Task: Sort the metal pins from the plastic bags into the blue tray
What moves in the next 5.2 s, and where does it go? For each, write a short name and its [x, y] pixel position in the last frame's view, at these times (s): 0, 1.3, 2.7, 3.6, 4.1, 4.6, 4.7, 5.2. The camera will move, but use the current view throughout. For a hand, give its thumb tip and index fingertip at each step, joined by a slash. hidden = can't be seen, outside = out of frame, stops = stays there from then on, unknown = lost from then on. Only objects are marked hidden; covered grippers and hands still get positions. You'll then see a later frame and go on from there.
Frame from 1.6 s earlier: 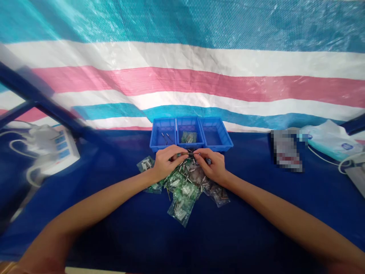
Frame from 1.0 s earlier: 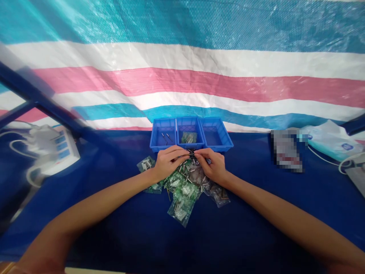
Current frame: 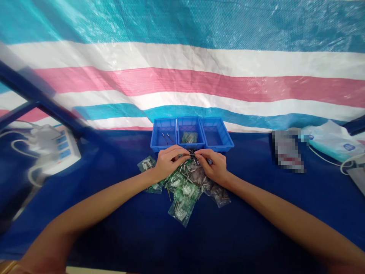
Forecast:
left hand: [190, 157]/[189, 155] [190, 158]/[190, 155] [190, 158]/[189, 156] [190, 158]/[189, 155] [187, 156]/[186, 154] [187, 155]/[189, 153] [184, 154]/[188, 152] [181, 152]/[182, 152]
right hand: [197, 155]/[193, 154] [197, 155]/[194, 154] [196, 156]/[193, 155] [197, 155]/[194, 154] [194, 155]/[192, 155] [192, 156]/[192, 159] [192, 156]/[193, 160] [199, 148]/[197, 151]

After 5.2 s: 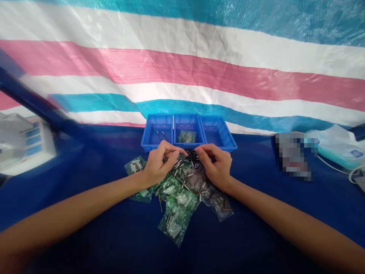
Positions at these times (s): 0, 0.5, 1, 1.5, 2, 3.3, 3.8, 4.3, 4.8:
left hand: [177, 154]/[178, 153] [182, 153]/[188, 150] [184, 155]/[185, 147] [185, 157]/[182, 155] [185, 156]/[182, 156] [185, 157]/[183, 155] stops
right hand: [199, 149]/[195, 153] [195, 150]/[190, 149] [188, 158]/[186, 159] [193, 158]/[190, 160] [197, 157]/[194, 161] [193, 158]/[190, 160] [192, 159]/[186, 155] [192, 159]/[186, 156] [192, 158]/[189, 157]

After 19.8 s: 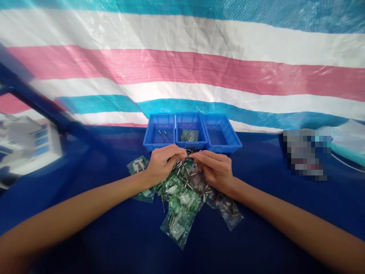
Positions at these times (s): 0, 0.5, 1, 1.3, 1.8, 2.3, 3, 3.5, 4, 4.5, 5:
clear plastic bag of brown pins: [230, 213] [230, 213] [230, 213] [230, 213] [230, 213] [230, 215] [234, 221] stops

